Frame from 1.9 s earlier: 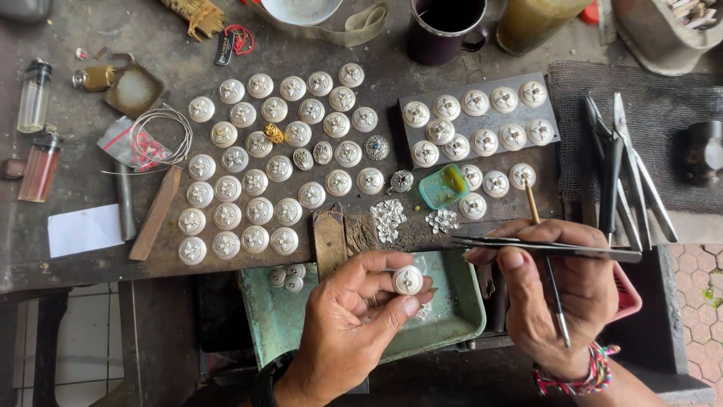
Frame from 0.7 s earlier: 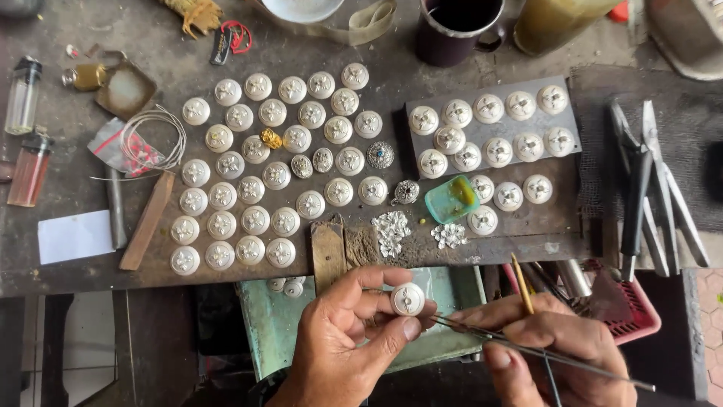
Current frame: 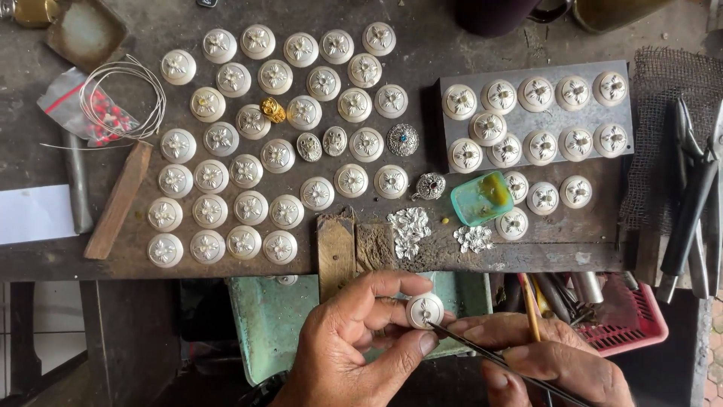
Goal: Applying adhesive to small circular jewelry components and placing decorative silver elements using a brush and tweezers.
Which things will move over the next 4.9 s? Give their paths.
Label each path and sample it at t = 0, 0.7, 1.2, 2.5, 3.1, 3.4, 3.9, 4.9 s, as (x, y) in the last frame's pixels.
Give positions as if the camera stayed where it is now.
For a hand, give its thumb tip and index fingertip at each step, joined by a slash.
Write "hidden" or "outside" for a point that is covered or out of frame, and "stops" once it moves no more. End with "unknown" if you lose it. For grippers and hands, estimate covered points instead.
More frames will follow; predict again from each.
long metal tweezers: (514, 369) (516, 371) (599, 343) (564, 338) (532, 327) (538, 327) (546, 332) outside
thin brush with yellow tip and dark handle: (537, 337) (532, 340) (595, 327) (574, 338) (538, 330) (547, 332) (560, 346) outside
right hand: (495, 362)/(509, 380) (490, 367)/(505, 376) (551, 339)/(570, 333) (533, 345)/(545, 332) (497, 333)/(512, 318) (507, 338)/(520, 321) (518, 349)/(530, 332) outside

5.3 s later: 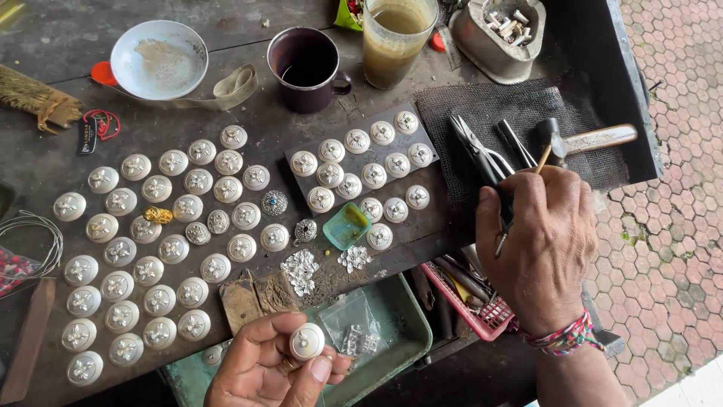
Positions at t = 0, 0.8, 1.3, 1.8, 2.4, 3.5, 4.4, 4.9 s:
round domed silver jewelry piece: (306, 341) (228, 349) (212, 347) (210, 347) (211, 346) (230, 336) (286, 339) (312, 341)
long metal tweezers: (516, 145) (516, 145) (516, 145) (516, 145) (516, 145) (516, 145) (516, 145) (577, 175)
thin brush with yellow tip and dark handle: (524, 198) (341, 350) (317, 353) (312, 349) (316, 348) (325, 336) (586, 188) (609, 198)
black-handled pliers: (488, 170) (369, 353) (351, 357) (351, 356) (354, 355) (349, 355) (500, 175) (500, 175)
left hand: (326, 355)/(305, 321) (243, 370)/(229, 332) (226, 367)/(210, 328) (222, 367)/(210, 327) (225, 367)/(212, 325) (250, 351)/(225, 320) unknown
right hand: (489, 190)/(509, 189) (353, 387)/(366, 391) (327, 388)/(344, 398) (324, 389)/(342, 400) (322, 391)/(346, 397) (319, 385)/(348, 383) (558, 173)/(555, 166) (569, 189)/(568, 170)

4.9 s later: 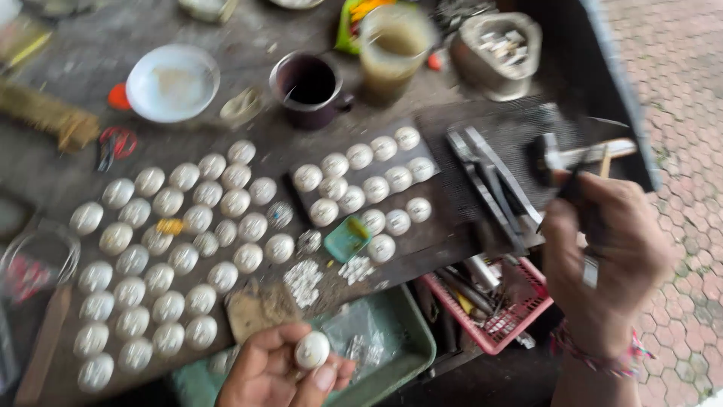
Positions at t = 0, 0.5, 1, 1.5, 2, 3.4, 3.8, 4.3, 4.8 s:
round domed silver jewelry piece: (312, 349) (301, 359) (297, 356) (308, 356) (321, 357) stops
long metal tweezers: (571, 187) (429, 330) (420, 337) (418, 322) (405, 321) (425, 342) (427, 353) stops
thin brush with yellow tip and dark handle: (599, 209) (399, 340) (390, 344) (391, 335) (387, 335) (392, 339) stops
left hand: (331, 365)/(308, 333) (316, 377)/(299, 343) (313, 373)/(296, 340) (322, 376)/(307, 340) (329, 376)/(319, 335) stops
right hand: (560, 200)/(558, 182) (378, 354)/(382, 338) (363, 357)/(370, 342) (366, 347)/(372, 328) (359, 345)/(363, 331) (366, 356)/(374, 343) (365, 368)/(373, 348) (368, 373)/(372, 352) (366, 370)/(371, 356)

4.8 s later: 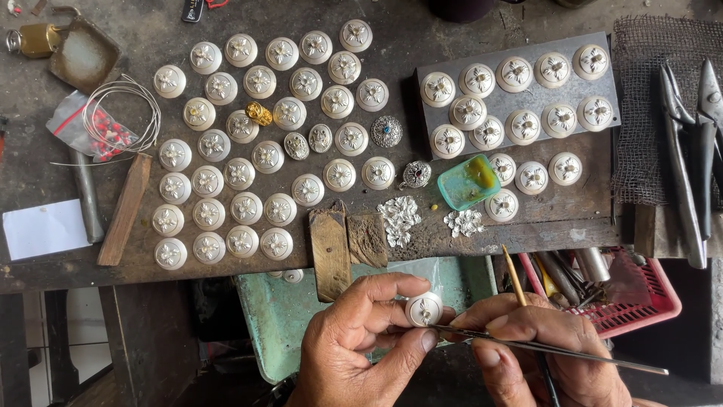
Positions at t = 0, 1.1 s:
long metal tweezers: (550, 349) (554, 368)
thin brush with yellow tip and dark handle: (531, 328) (541, 339)

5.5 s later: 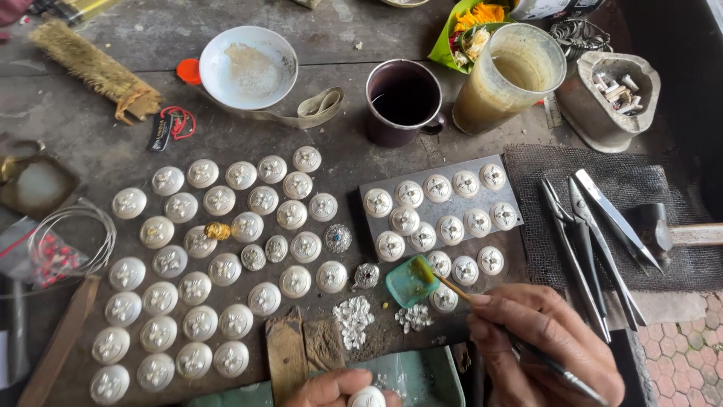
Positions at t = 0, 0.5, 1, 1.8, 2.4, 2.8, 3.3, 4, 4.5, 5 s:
long metal tweezers: (617, 219) (617, 219) (617, 219) (617, 219) (617, 219) (617, 219) (617, 219) (617, 219) (617, 219) (668, 234)
thin brush with yellow tip and dark handle: (516, 337) outside outside outside outside outside outside outside outside (709, 272)
right hand: (470, 311)/(476, 301) outside outside outside outside outside outside outside outside (678, 246)/(677, 229)

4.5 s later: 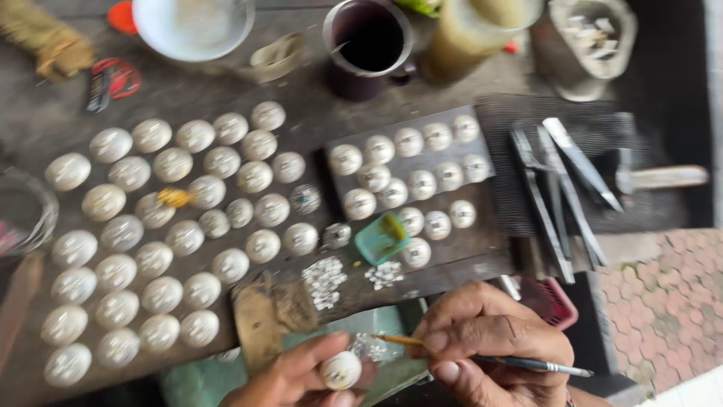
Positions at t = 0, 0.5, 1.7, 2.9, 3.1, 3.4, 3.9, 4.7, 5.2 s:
long metal tweezers: (581, 162) (610, 164) (465, 314) (444, 316) (446, 314) (486, 275) (454, 338) (424, 333) (429, 335)
thin brush with yellow tip and dark handle: (480, 356) (658, 199) (471, 316) (447, 318) (450, 318) (495, 302) (469, 368) (448, 368) (449, 370)
left hand: (342, 355)/(361, 355) (350, 373)/(355, 341) (352, 383)/(342, 334) (355, 386)/(345, 339) (355, 385)/(345, 340) (356, 382)/(343, 338) (347, 401)/(335, 348) (351, 397)/(338, 340) (349, 395)/(339, 340)
right hand: (444, 362)/(438, 351) (632, 177)/(631, 160) (428, 312)/(442, 296) (415, 311)/(416, 301) (420, 312)/(420, 301) (451, 290)/(465, 279) (433, 362)/(442, 339) (402, 363)/(411, 338) (404, 367)/(416, 341)

